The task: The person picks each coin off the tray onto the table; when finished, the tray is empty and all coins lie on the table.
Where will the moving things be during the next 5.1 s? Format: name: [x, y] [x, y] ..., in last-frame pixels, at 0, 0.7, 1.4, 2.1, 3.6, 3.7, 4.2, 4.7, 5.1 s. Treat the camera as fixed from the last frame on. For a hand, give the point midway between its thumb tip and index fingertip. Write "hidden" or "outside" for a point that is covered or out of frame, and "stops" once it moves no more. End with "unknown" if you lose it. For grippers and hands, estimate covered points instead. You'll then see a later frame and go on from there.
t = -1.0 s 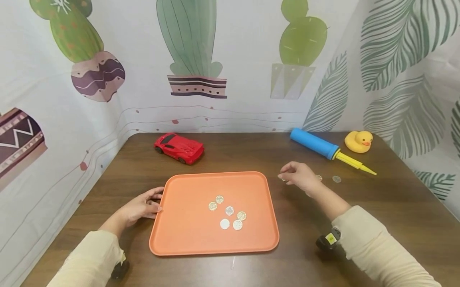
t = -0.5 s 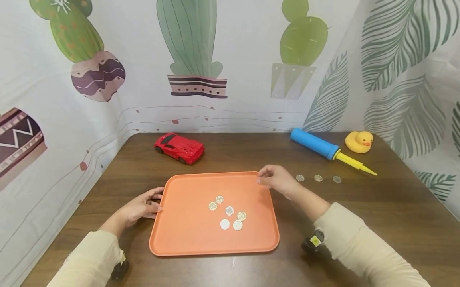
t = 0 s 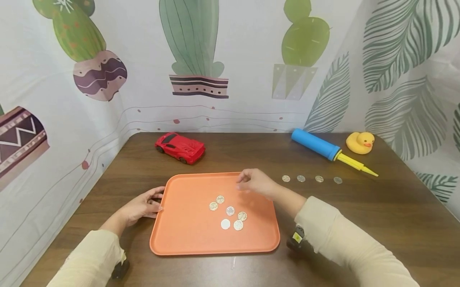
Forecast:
gold coin: [220, 199] [220, 199] [220, 199] [220, 201] [223, 198] [224, 197] [242, 195] [272, 190] [290, 187]
right hand: [238, 186] [221, 194] [220, 199] [221, 202] [224, 197] [226, 196] [245, 195] [273, 189] [292, 186]

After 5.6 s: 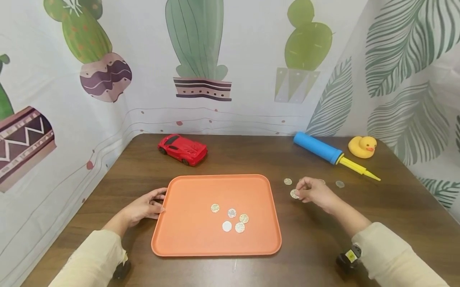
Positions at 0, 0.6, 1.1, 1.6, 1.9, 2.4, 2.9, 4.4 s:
right hand: [298, 193] [295, 193] [294, 194] [294, 194] [293, 190] [272, 190] [249, 199] [233, 215]

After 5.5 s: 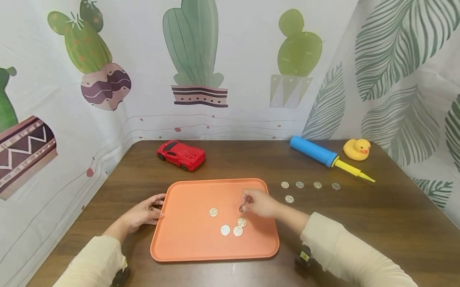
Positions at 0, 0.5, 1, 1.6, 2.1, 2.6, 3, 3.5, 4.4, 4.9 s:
silver coin: [242, 209] [264, 202] [290, 194] [304, 196] stops
right hand: [245, 208] [265, 201] [292, 193] [307, 194] [307, 197] [305, 197] [303, 193] [269, 192] [222, 207] [214, 210]

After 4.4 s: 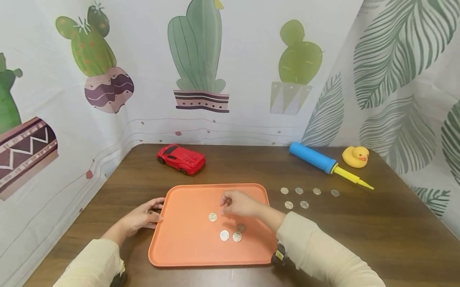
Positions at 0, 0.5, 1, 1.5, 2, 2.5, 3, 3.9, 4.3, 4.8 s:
gold coin: [213, 217] [213, 217] [213, 217] [212, 216] [214, 217] [219, 220] [242, 210] [293, 203] [306, 201] [319, 203]
right hand: [222, 211] [213, 214] [213, 216] [214, 217] [214, 217] [220, 218] [244, 209] [296, 202] [309, 201] [321, 202]

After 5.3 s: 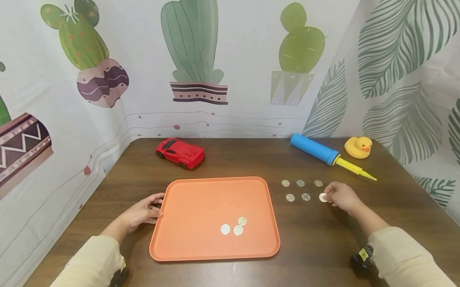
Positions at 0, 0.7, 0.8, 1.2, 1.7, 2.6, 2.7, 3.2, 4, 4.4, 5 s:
gold coin: [242, 221] [242, 221] [242, 221] [242, 221] [242, 221] [242, 221] [242, 221] [242, 221] [242, 219] [246, 217] [266, 206]
right hand: [327, 198] [326, 196] [326, 195] [313, 191] [282, 193] [245, 217] [243, 218] [243, 222] [243, 221] [247, 217] [269, 205]

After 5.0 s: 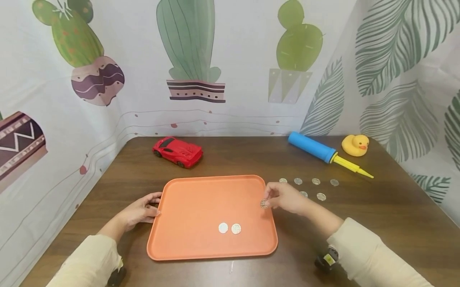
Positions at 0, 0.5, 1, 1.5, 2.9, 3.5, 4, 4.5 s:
gold coin: [264, 204] [298, 195] [321, 189] [337, 193] [344, 197] stops
right hand: [267, 203] [301, 194] [323, 190] [340, 192] [349, 195] [317, 188] [283, 194] [254, 207]

